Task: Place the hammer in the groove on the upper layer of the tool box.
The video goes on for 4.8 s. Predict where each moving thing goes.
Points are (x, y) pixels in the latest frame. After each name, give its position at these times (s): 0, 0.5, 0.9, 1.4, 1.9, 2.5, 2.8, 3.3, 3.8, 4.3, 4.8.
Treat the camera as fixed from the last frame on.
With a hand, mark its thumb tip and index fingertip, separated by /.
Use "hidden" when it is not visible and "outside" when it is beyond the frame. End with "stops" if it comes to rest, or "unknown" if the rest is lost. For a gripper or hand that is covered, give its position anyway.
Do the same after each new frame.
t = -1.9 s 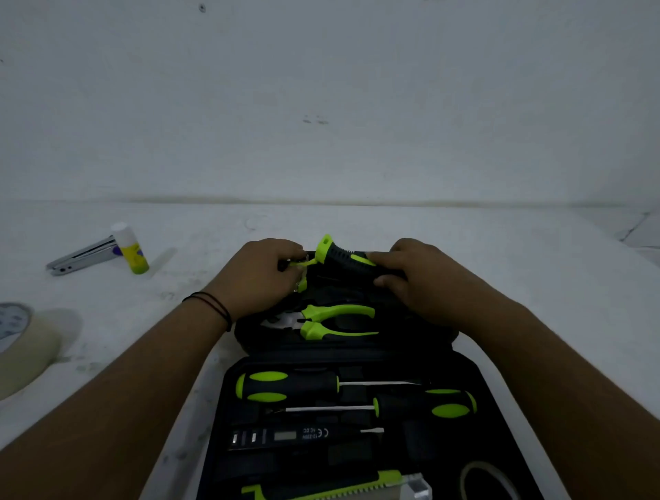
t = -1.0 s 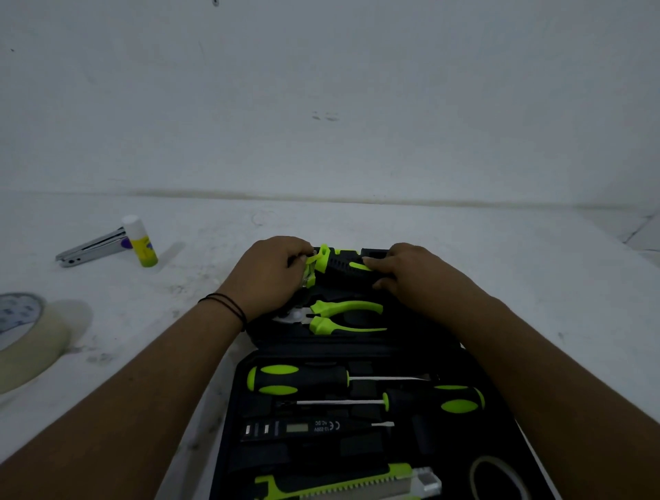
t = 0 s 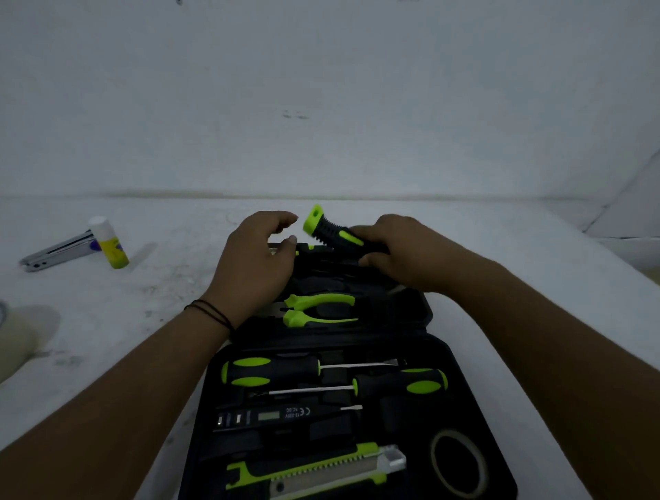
claw hammer with black and green handle: (359, 245) (347, 281) (351, 302) (350, 297) (354, 295) (355, 296) (356, 297) (357, 296) (364, 249) (364, 288) (355, 299)
black tool box with green latch: (338, 371) (338, 371) (338, 371) (338, 371) (338, 371) (338, 371) (338, 371) (338, 371) (338, 371) (338, 371) (337, 424)
left hand: (289, 233)/(296, 212) (307, 245)/(289, 273) (314, 274)/(309, 260) (306, 267)/(300, 272) (300, 264)/(298, 277) (310, 273)/(303, 258) (311, 282)/(303, 260) (312, 280)/(302, 259) (318, 225)/(316, 226) (284, 299)/(266, 260) (271, 329)/(222, 283)
right hand: (358, 256)/(345, 234) (346, 287)/(327, 257) (350, 307)/(328, 272) (349, 303)/(334, 270) (354, 304)/(352, 285) (355, 303)/(349, 282) (356, 299)/(347, 273) (357, 304)/(353, 281) (368, 252)/(360, 224) (363, 295)/(366, 278) (357, 308)/(358, 294)

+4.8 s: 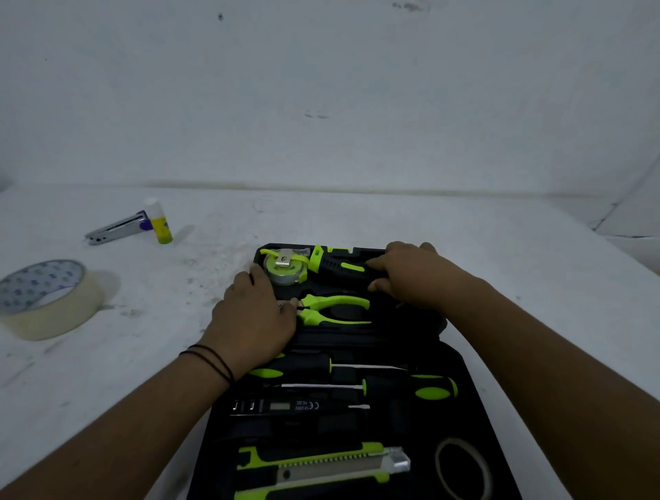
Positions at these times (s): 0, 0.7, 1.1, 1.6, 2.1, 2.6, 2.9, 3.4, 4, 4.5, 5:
claw hammer with black and green handle: (366, 274) (379, 300) (373, 333) (372, 340) (392, 279) (369, 324) (367, 349) (364, 341) (362, 335) (366, 337) (368, 345)
black tool box with green latch: (349, 366) (281, 342) (276, 335) stops
left hand: (294, 293)/(252, 255) (292, 244)/(277, 232) (309, 276)/(296, 264) (309, 267)/(301, 262) (336, 242)/(355, 261) (347, 305)/(332, 331) (327, 278)/(328, 268) (358, 273)/(351, 267) (363, 271)/(331, 241) (361, 282)/(329, 235) (369, 299)/(328, 240)
right hand: (367, 281)/(369, 271) (362, 302)/(403, 279) (334, 304)/(385, 308) (349, 301)/(381, 299) (378, 224)/(382, 238) (353, 277)/(347, 276) (350, 303)/(348, 295) (348, 305)/(377, 310) (338, 316)/(366, 295) (337, 315)/(365, 273) (361, 365)/(392, 297)

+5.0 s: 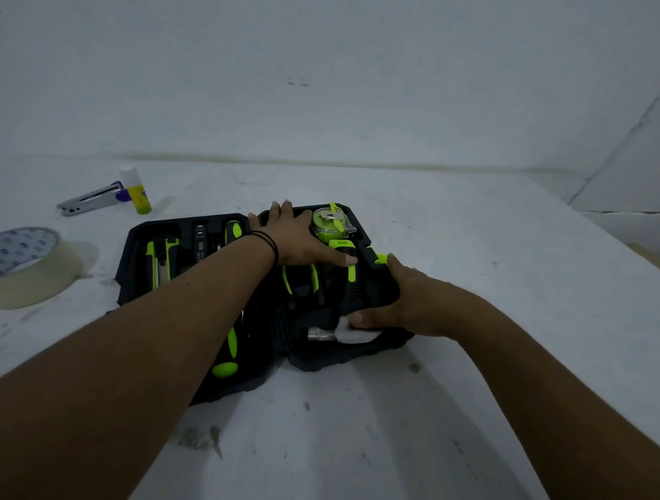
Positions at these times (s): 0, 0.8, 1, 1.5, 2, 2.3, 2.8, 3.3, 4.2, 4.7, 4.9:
claw hammer with black and green handle: (351, 293) (355, 293) (352, 291) (349, 291) (349, 292) (347, 293) (356, 226) stops
black tool box with green latch: (264, 297) (264, 297) (264, 297) (264, 297) (264, 297) (264, 297) (263, 305) (278, 295) (312, 305) stops
left hand: (353, 263)/(313, 209) (353, 250)/(300, 207) (353, 249)/(298, 204) (350, 249)/(296, 206) (348, 238)/(298, 207) (344, 242)/(295, 205) (286, 221)/(272, 195) (209, 248)/(196, 230) (219, 290)/(196, 308) (249, 229)/(233, 220) (272, 208)/(264, 229)
right hand: (345, 320)/(375, 262) (335, 330)/(331, 303) (338, 301)/(340, 278) (323, 310)/(354, 251) (323, 319)/(355, 253) (318, 324)/(354, 255) (275, 369)/(296, 301) (335, 333)/(329, 290) (382, 300)/(393, 314) (390, 246)/(399, 239) (383, 241)/(395, 252)

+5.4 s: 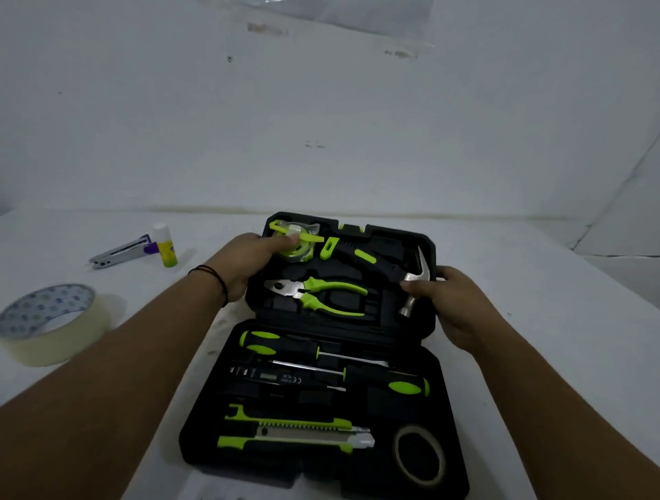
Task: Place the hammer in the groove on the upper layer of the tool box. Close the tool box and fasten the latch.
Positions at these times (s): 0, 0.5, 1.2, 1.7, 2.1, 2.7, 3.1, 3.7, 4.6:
black tool box with green latch: (332, 350) (337, 367) (334, 440) (330, 445) (328, 427) (337, 364) stops
left hand: (301, 236)/(291, 251) (275, 279)/(248, 220) (214, 429)/(209, 353) (190, 458)/(218, 375) (199, 456)/(213, 363) (249, 405)/(249, 339) (315, 413)/(308, 340) (314, 407)/(312, 342) (336, 444)/(310, 342)
right hand: (402, 286)/(410, 273) (429, 297)/(460, 259) (418, 487)/(462, 384) outside/(428, 421) (402, 478)/(420, 403) (404, 393)/(417, 332) (390, 408)/(400, 329) (356, 432)/(366, 431) (351, 445)/(356, 352)

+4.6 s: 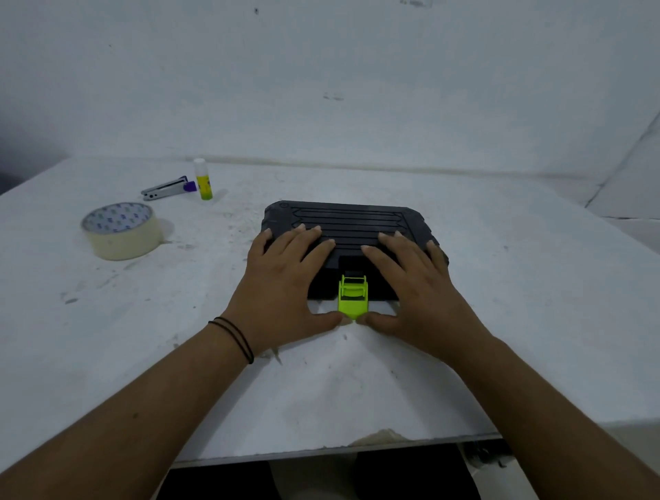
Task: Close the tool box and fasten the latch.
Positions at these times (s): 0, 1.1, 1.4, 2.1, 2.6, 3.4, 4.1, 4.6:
black tool box with green latch: (350, 249) (350, 249) (350, 249) (350, 249) (347, 249) (357, 218) (355, 202) (355, 205)
left hand: (347, 313)/(327, 243) (341, 284)/(333, 246) (348, 295)/(334, 246) (324, 295)/(322, 243) (307, 295)/(317, 245) (321, 239)/(325, 182) (324, 231)/(327, 170) (323, 228)/(345, 177)
right hand: (359, 315)/(365, 248) (365, 283)/(371, 277) (367, 273)/(365, 260) (370, 262)/(372, 262) (381, 272)/(403, 234) (408, 189)/(443, 175) (365, 178)/(366, 180) (357, 154)/(353, 169)

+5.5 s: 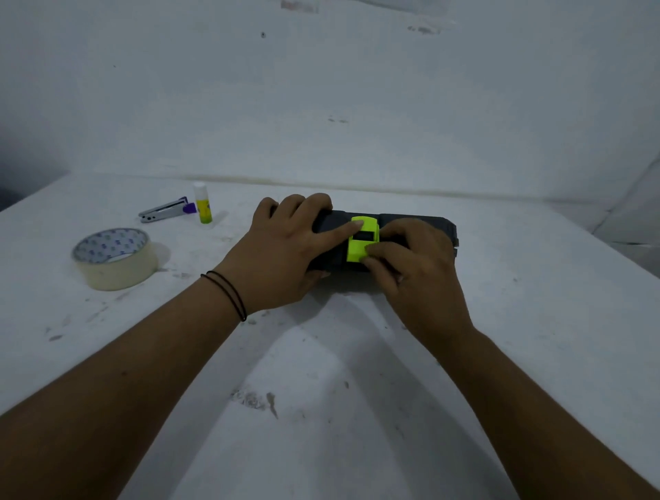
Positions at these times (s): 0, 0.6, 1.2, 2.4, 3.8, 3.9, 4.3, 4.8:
black tool box with green latch: (361, 242) (362, 249) (361, 249) (361, 251) (360, 241) (360, 241) (359, 250) (354, 266)
left hand: (322, 266)/(350, 212) (321, 272)/(348, 222) (320, 274)/(349, 215) (316, 274)/(348, 218) (318, 262)/(354, 207) (319, 263)/(355, 213) (318, 274)/(337, 212) (319, 321)/(300, 245)
right hand: (367, 255)/(371, 242) (358, 262)/(368, 211) (365, 276)/(372, 262) (362, 266)/(379, 200) (366, 251)/(372, 213) (368, 251)/(373, 211) (365, 279)/(383, 208) (384, 302)/(423, 243)

